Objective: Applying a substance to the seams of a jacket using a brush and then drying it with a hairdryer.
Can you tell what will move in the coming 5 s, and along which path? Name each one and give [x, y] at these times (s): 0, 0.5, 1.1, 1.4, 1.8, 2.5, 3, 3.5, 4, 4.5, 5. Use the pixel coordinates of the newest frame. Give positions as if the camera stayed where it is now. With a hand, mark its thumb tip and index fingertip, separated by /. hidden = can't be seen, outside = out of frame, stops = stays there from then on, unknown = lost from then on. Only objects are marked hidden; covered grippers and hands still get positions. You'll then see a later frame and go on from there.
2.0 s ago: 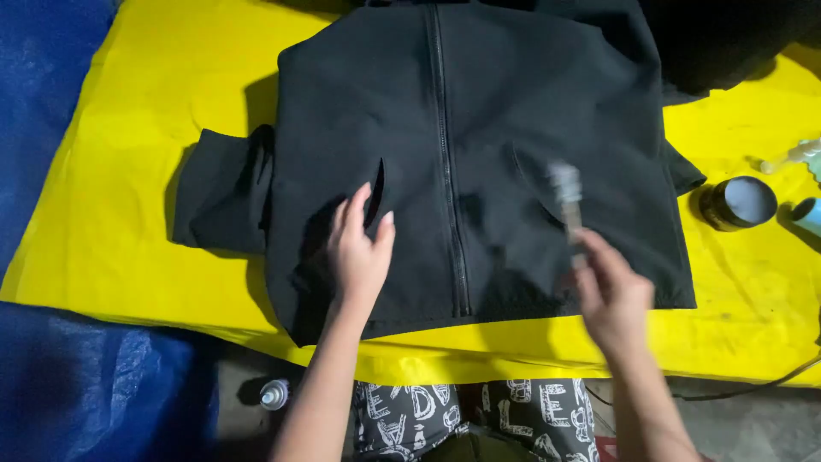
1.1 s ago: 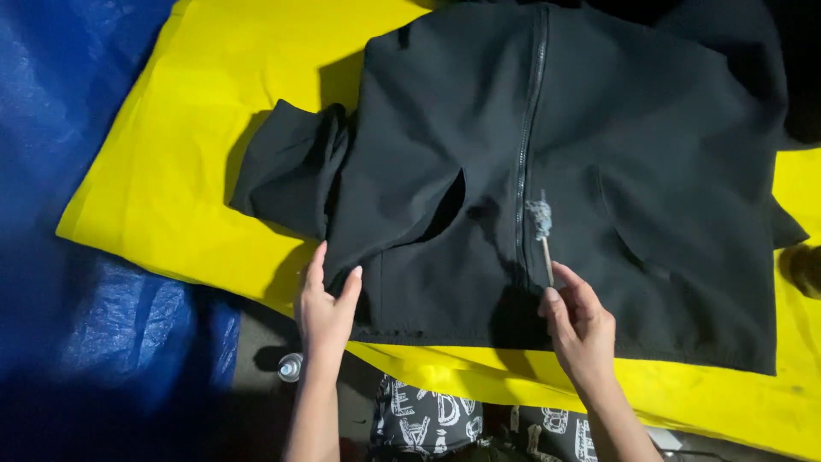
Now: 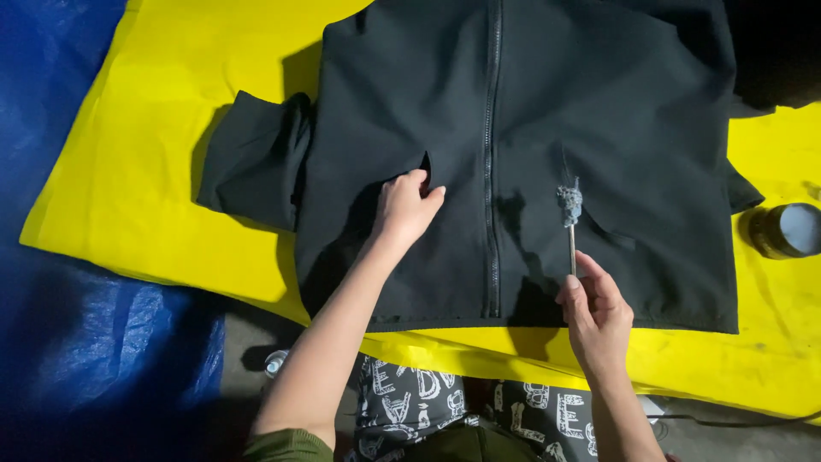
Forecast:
black zip-up jacket: [489, 151] [491, 154] [502, 151] [510, 148] [510, 148] [508, 150] [504, 153] [510, 156] [521, 162] [519, 161] [510, 164]
swab-tipped brush: [571, 234] [577, 235] [575, 234] [575, 230] [573, 231] [572, 233] [573, 234] [574, 237] [582, 240] [589, 239] [656, 237]
left hand: [446, 190]/[433, 185] [447, 162]/[418, 165] [437, 115]/[473, 132] [432, 115]/[472, 129] [429, 115]/[470, 128] [429, 123]/[459, 131] [413, 129]/[442, 132] [429, 139]/[448, 135] [429, 144]/[460, 131] [436, 146]/[462, 134] [426, 152]/[453, 146]
right hand: [570, 281]/[575, 254] [574, 282]/[579, 255] [573, 277]/[578, 251] [573, 275]/[577, 249] [573, 276]/[578, 250] [573, 280]/[576, 252] [573, 279]/[577, 251] [571, 282]/[575, 256] [584, 285]/[587, 258] [589, 285]/[592, 259] [647, 284]/[653, 261]

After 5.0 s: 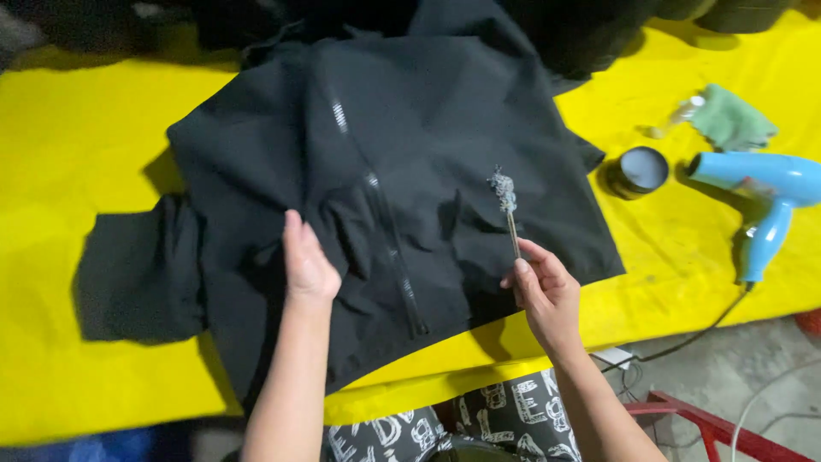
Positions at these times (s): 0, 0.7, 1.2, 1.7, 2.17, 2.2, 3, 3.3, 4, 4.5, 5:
swab-tipped brush: [511, 221] [673, 195] [662, 200] [657, 201] [649, 206] [647, 206] [648, 203] [638, 202] [320, 228] [366, 219] [395, 210]
left hand: [289, 212]/[321, 196] [289, 221]/[331, 196] [291, 221]/[332, 200] [295, 219]/[327, 194] [296, 218]/[324, 194] [296, 218]/[323, 194] [336, 205]/[328, 192] [330, 208]/[330, 194] [339, 217]/[337, 210] [339, 218]/[332, 210] [338, 215]/[325, 212]
right hand: [519, 264]/[517, 241] [666, 242]/[675, 221] [662, 246]/[665, 225] [661, 247]/[663, 229] [653, 250]/[656, 232] [650, 251]/[654, 233] [653, 249]/[655, 231] [641, 244]/[645, 228] [366, 275]/[340, 243] [401, 268]/[381, 232] [428, 259]/[410, 223]

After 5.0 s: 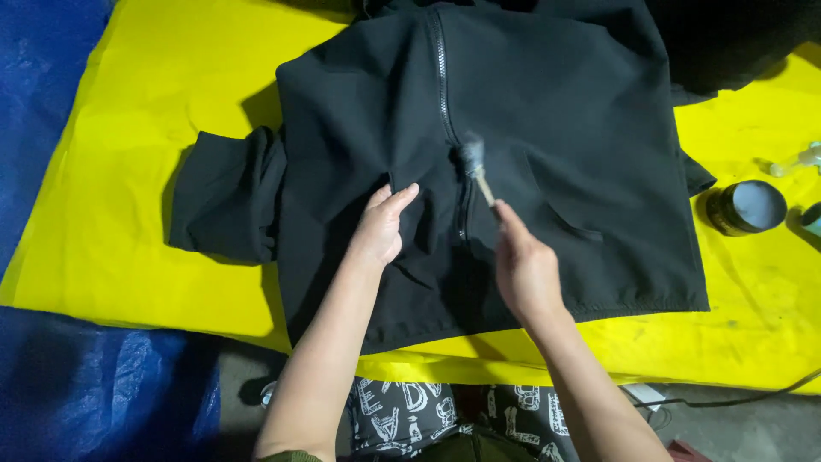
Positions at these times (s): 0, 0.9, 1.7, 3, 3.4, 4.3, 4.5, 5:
swab-tipped brush: [484, 185] [459, 198] [480, 170] [487, 173] [482, 189] [455, 261] [478, 186] [524, 180]
left hand: [425, 178]/[408, 173] [404, 160]/[417, 163] [373, 156]/[420, 161] [354, 147]/[414, 155] [383, 143]/[409, 151] [400, 183]/[396, 183] [393, 196]/[376, 190] [422, 168]/[426, 171]
right hand: [504, 242]/[496, 201] [487, 254]/[479, 216] [508, 227]/[499, 191] [522, 210]/[511, 196] [519, 214]/[511, 206] [505, 263]/[494, 257] [518, 215]/[509, 205] [533, 232]/[523, 224]

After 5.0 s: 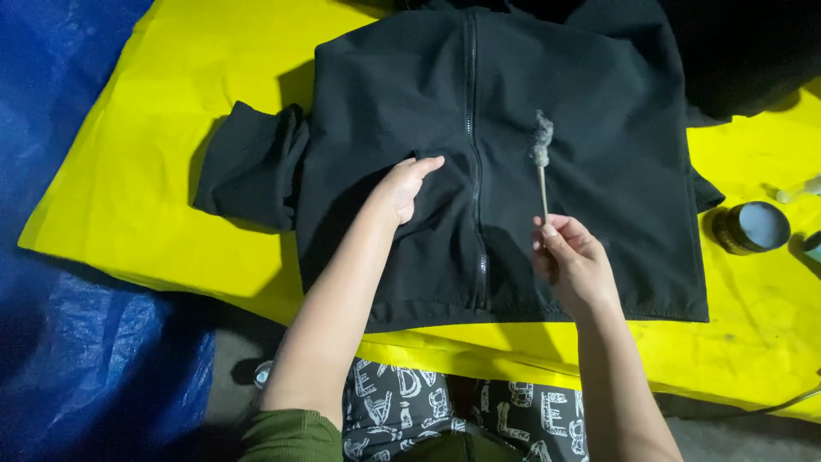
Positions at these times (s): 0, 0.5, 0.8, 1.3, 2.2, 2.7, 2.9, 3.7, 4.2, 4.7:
swab-tipped brush: [543, 175] [459, 171] [495, 184] [734, 205] [780, 237] [761, 252] [779, 252] [447, 181] [405, 257] [410, 244]
left hand: [443, 160]/[446, 164] [421, 114]/[456, 132] [406, 114]/[454, 130] [409, 136]/[418, 154] [395, 158]/[411, 170] [427, 195]/[429, 195] [429, 200]/[432, 199] [376, 170]/[399, 181] [352, 184]/[371, 189] [358, 215]/[371, 219]
right hand: [546, 224]/[537, 217] [493, 234]/[476, 191] [526, 250]/[507, 200] [709, 253]/[742, 227] [749, 274]/[752, 253] [743, 279]/[749, 259] [753, 281]/[755, 263] [473, 231]/[469, 204] [452, 290]/[433, 270] [447, 282]/[434, 260]

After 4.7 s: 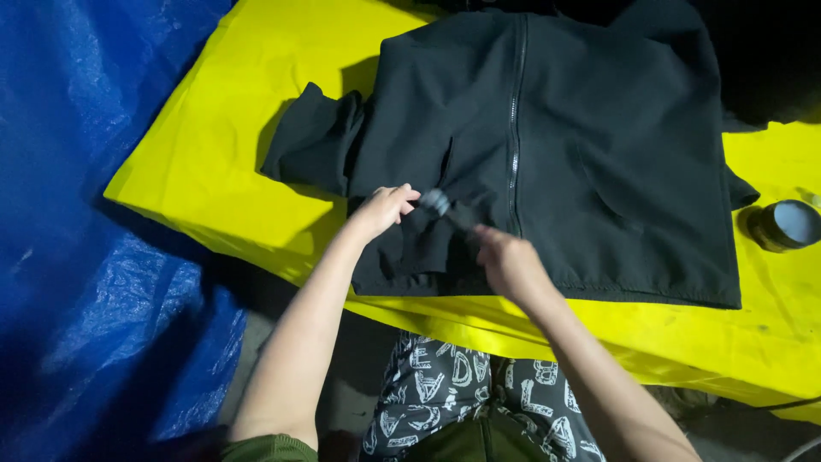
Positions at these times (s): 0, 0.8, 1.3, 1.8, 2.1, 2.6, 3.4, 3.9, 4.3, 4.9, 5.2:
black zip-up jacket: [516, 159] [514, 157] [512, 150] [515, 153] [515, 150] [521, 148] [522, 148] [521, 148] [524, 144] [519, 150] [521, 150]
swab-tipped brush: [454, 216] [463, 185] [537, 183] [524, 219] [543, 228] [581, 166] [550, 165] [546, 162] [594, 160] [576, 152] [622, 212]
left hand: [407, 188]/[417, 196] [399, 186]/[412, 197] [445, 186]/[440, 187] [466, 179]/[454, 182] [468, 174]/[461, 177] [488, 143]/[482, 150] [485, 141]/[483, 145] [492, 148]/[483, 150] [505, 133]/[469, 142] [488, 143]/[456, 151] [489, 142]/[454, 150]
right hand: [486, 253]/[475, 232] [501, 212]/[500, 213] [561, 234]/[556, 211] [566, 237]/[558, 239] [587, 254]/[577, 253] [594, 226]/[596, 198] [573, 220]/[565, 188] [555, 227]/[555, 188] [595, 223]/[600, 179] [589, 214]/[586, 175] [616, 286]/[616, 236]

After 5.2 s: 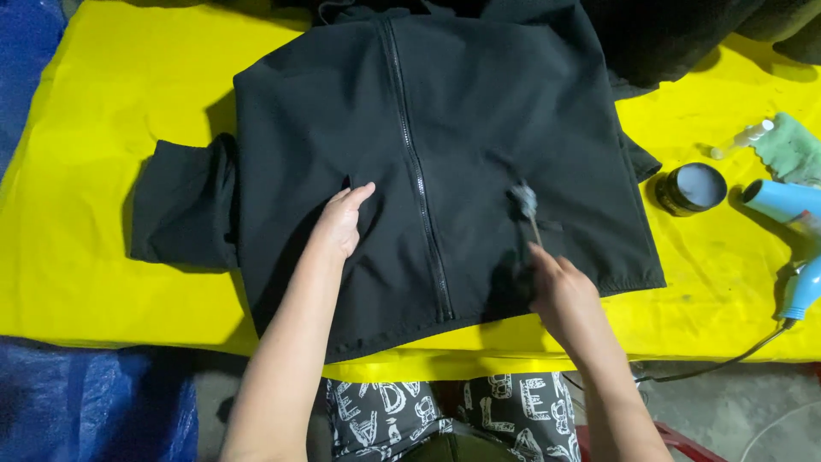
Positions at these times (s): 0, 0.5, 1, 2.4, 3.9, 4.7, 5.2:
swab-tipped brush: [532, 222] [467, 168] [564, 259] [497, 184] [446, 176] [475, 220] [483, 161]
left hand: [378, 178]/[350, 185] [383, 185]/[351, 189] [384, 188]/[355, 189] [385, 206]/[381, 194] [404, 165]/[364, 176] [395, 150]/[361, 155] [375, 179]/[350, 177]
right hand: [542, 302]/[532, 249] [461, 236]/[459, 197] [548, 329]/[547, 291] [490, 246]/[491, 209] [469, 225]/[467, 196] [510, 266]/[501, 240] [508, 234]/[507, 186]

